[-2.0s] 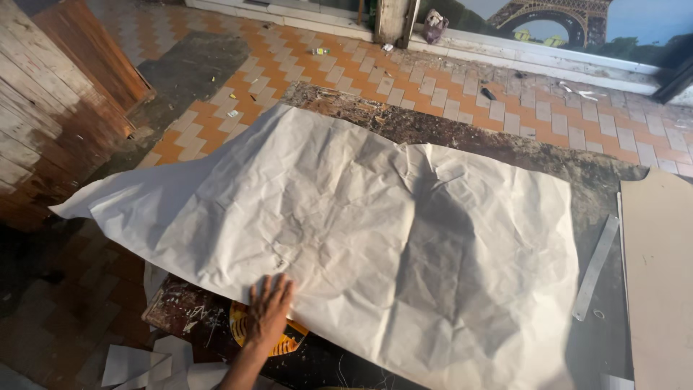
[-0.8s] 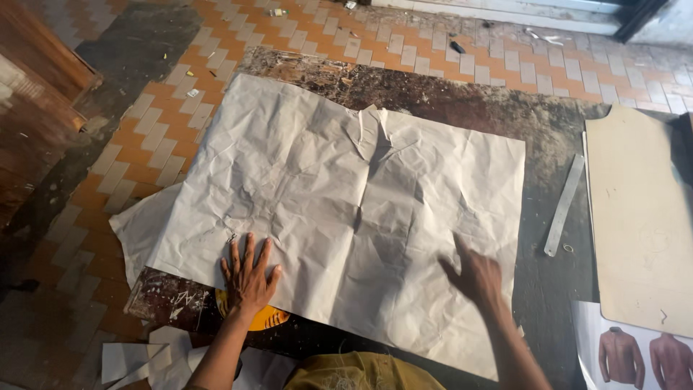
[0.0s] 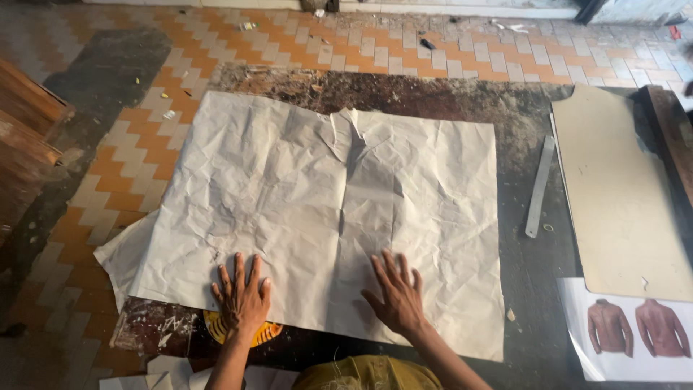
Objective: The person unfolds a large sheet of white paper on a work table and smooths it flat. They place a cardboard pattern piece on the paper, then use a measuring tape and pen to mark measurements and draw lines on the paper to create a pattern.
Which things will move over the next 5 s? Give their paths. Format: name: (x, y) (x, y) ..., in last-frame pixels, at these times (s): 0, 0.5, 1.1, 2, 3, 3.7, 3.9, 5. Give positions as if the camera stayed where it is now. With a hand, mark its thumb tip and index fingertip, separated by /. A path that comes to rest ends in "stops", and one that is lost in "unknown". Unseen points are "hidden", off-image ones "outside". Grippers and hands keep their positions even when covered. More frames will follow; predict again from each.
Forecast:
large crumpled white paper sheet: (330, 222) (344, 221) (348, 225) (352, 225) (336, 220) (343, 237) (389, 261) hidden
sleeve-shaped cardboard pattern with yellow printed back: (254, 330) (254, 330) (236, 334) (237, 331) (8, 328) (284, 184) (337, 156) outside
left hand: (274, 277)/(259, 249) (337, 312)/(330, 282) (265, 328)/(201, 331) (250, 314)/(190, 310) (228, 312)/(213, 299) (316, 253)/(292, 229) (364, 278)/(350, 239) unknown
right hand: (364, 290)/(374, 251) (442, 295)/(455, 267) (442, 292)/(456, 265) (439, 293)/(455, 266) (441, 294)/(456, 267) (445, 300)/(463, 268) (466, 318)/(463, 270) outside

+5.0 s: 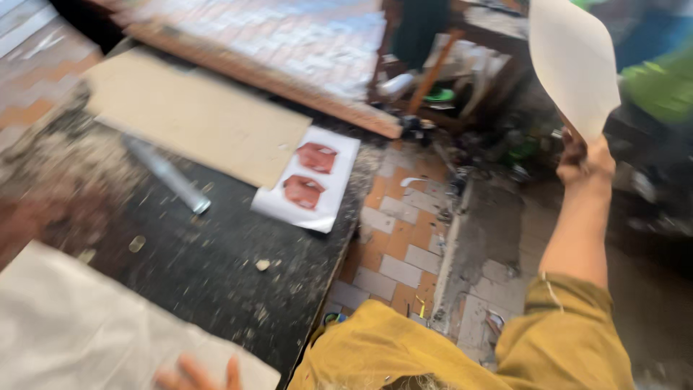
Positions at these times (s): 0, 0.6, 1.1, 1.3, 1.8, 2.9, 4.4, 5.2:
large crumpled white paper sheet: hidden outside outside outside outside (21, 365) stops
sleeve-shaped cardboard pattern with yellow printed back: (574, 60) (232, 146) (224, 173) (224, 173) (211, 183) (203, 204) (197, 197) (135, 216)
large beige cardboard body pattern: (200, 114) (200, 114) (200, 114) (224, 106) (205, 100) (196, 125) (206, 116) (76, 184)
green printed cardboard pattern with plain back: hidden hidden hidden hidden hidden (155, 84) hidden (176, 179)
white card bodice pattern: hidden hidden hidden hidden hidden (216, 101) (229, 101) (241, 129)
right hand: (586, 119)/(581, 120) (341, 156)/(332, 138) (304, 148)/(308, 144) (289, 123)/(295, 128) (256, 135)/(258, 136) (245, 142)/(263, 108) (212, 99)/(210, 79) (165, 160)/(145, 158)

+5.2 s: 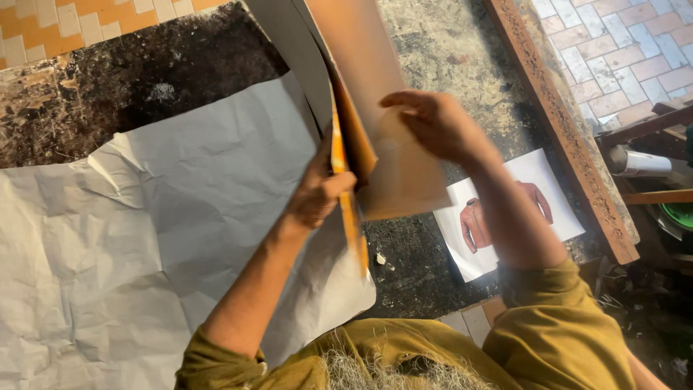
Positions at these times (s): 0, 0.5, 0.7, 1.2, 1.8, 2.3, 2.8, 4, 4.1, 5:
large crumpled white paper sheet: (152, 255) (152, 255) (152, 255) (152, 255) (152, 255) (152, 255) (152, 255) (143, 262) (146, 249) (228, 222)
sleeve-shaped cardboard pattern with yellow printed back: (341, 152) (287, 146) (300, 168) (335, 146) (346, 139) (382, 109) (399, 131) stops
large beige cardboard body pattern: (319, 76) (346, 83) (300, 90) (316, 77) (322, 38) (388, 43) (319, 51) stops
green printed cardboard pattern with plain back: (395, 141) (391, 142) (391, 142) (374, 88) (387, 88) (481, 133) (672, 103) (222, 197) stops
white card bodice pattern: (484, 123) (474, 147) (474, 147) (474, 147) (474, 147) (477, 205) (684, 119) (235, 276) stops
printed photo of brown jackets: (507, 214) (507, 214) (507, 214) (507, 214) (507, 214) (507, 214) (507, 214) (507, 214) (507, 214) (492, 224)
left hand: (350, 179)/(338, 122) (283, 200)/(290, 181) (309, 184)/(314, 165) (337, 157)/(339, 145) (354, 151)/(355, 138) (432, 163)/(412, 115) (226, 298)/(203, 271) (173, 325)/(142, 301) (184, 318)/(151, 293) (217, 287)/(183, 265)
right hand: (405, 119)/(390, 102) (380, 156)/(388, 122) (339, 194)/(335, 159) (380, 163)/(439, 125) (423, 136)/(456, 122) (495, 158)/(521, 144) outside (311, 187)/(333, 168) (317, 186)/(334, 168) (443, 245)/(474, 225)

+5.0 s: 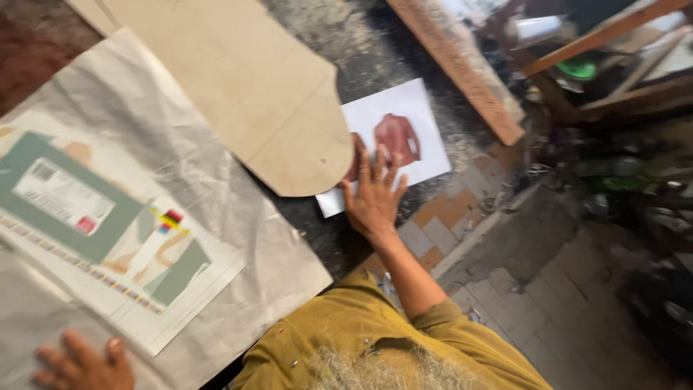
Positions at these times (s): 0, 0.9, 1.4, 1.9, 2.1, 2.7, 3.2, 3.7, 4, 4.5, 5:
large crumpled white paper sheet: (97, 255) (34, 301) (34, 301) (34, 301) (34, 301) (34, 301) (34, 301) (54, 284) (38, 284) (52, 277) (24, 287)
sleeve-shaped cardboard pattern with yellow printed back: (254, 87) (254, 87) (254, 87) (254, 87) (254, 87) (254, 87) (265, 143) (115, 203) stops
large beige cardboard body pattern: (97, 16) hidden hidden hidden hidden hidden (246, 124) (228, 113) stops
green printed cardboard pattern with plain back: (92, 217) (92, 217) (86, 189) (84, 210) (76, 214) (58, 349) (63, 346) (61, 346) (61, 345) (59, 347) (59, 340)
white card bodice pattern: (146, 292) (146, 292) (146, 292) (117, 258) (160, 216) (199, 268) (183, 280) stops
printed photo of brown jackets: (381, 146) (386, 133) stops
left hand: (115, 326)/(62, 322) (100, 318)/(41, 314) (172, 287)/(128, 259) (191, 298)/(143, 263) (166, 312)/(147, 287) (183, 351)/(133, 313) (131, 374)/(83, 363) (131, 375)/(90, 361) (131, 375)/(89, 363) (130, 376)/(89, 364) (177, 341)/(154, 315)
right hand: (347, 184)/(369, 153) (243, 173)/(250, 138) (236, 230)/(226, 205) (185, 253)/(186, 224) (218, 177)/(223, 150) (232, 206)/(226, 169) (280, 169)/(276, 144) (284, 196)/(290, 184) (292, 237)/(294, 208) (287, 250)/(288, 227) (539, 342)/(619, 351)

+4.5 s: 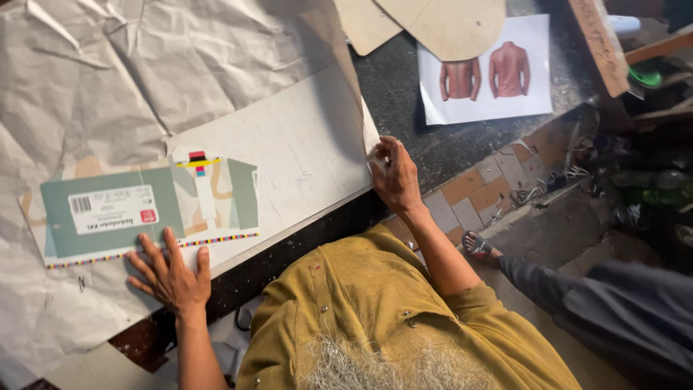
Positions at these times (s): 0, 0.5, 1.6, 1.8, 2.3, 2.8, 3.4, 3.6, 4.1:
large crumpled white paper sheet: (162, 130) (96, 149) stops
green printed cardboard pattern with plain back: (141, 208) (147, 197) (129, 214) (129, 214) (129, 214) (129, 214) (150, 205) (154, 200) (120, 197)
yellow and white measuring tape: hidden hidden (357, 196) (322, 181) (294, 216) (295, 215) (287, 254) (292, 252) (299, 246)
left hand: (205, 248)/(167, 229) (253, 226)/(236, 197) (229, 266)/(223, 267) (254, 254)/(245, 258) (252, 233)/(248, 230) (93, 221)/(105, 219) (159, 253)/(161, 194) (174, 249)/(188, 182) (120, 198)/(129, 182)
right hand: (375, 161)/(385, 136) (638, 264)/outside unknown

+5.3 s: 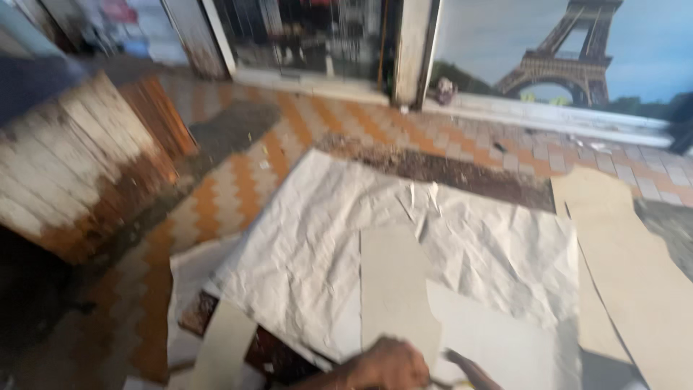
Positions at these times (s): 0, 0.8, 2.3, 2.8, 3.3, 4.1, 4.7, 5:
green printed cardboard pattern with plain back: (398, 298) (422, 338) (438, 330) (438, 330) (438, 330) (438, 330) (432, 337) (391, 314)
yellow and white measuring tape: (449, 385) outside outside outside outside outside (443, 389) outside
left hand: (423, 374)/(414, 373) (451, 342)/(430, 313) (396, 358)/(415, 334) (395, 359)/(412, 336) (394, 358)/(412, 336) (395, 359)/(415, 336) (380, 389)/(395, 362) (344, 350)/(358, 328)
right hand: (445, 356)/(441, 344) (475, 375)/(465, 366) (425, 345)/(424, 362) (424, 347)/(423, 361) outside outside outside outside

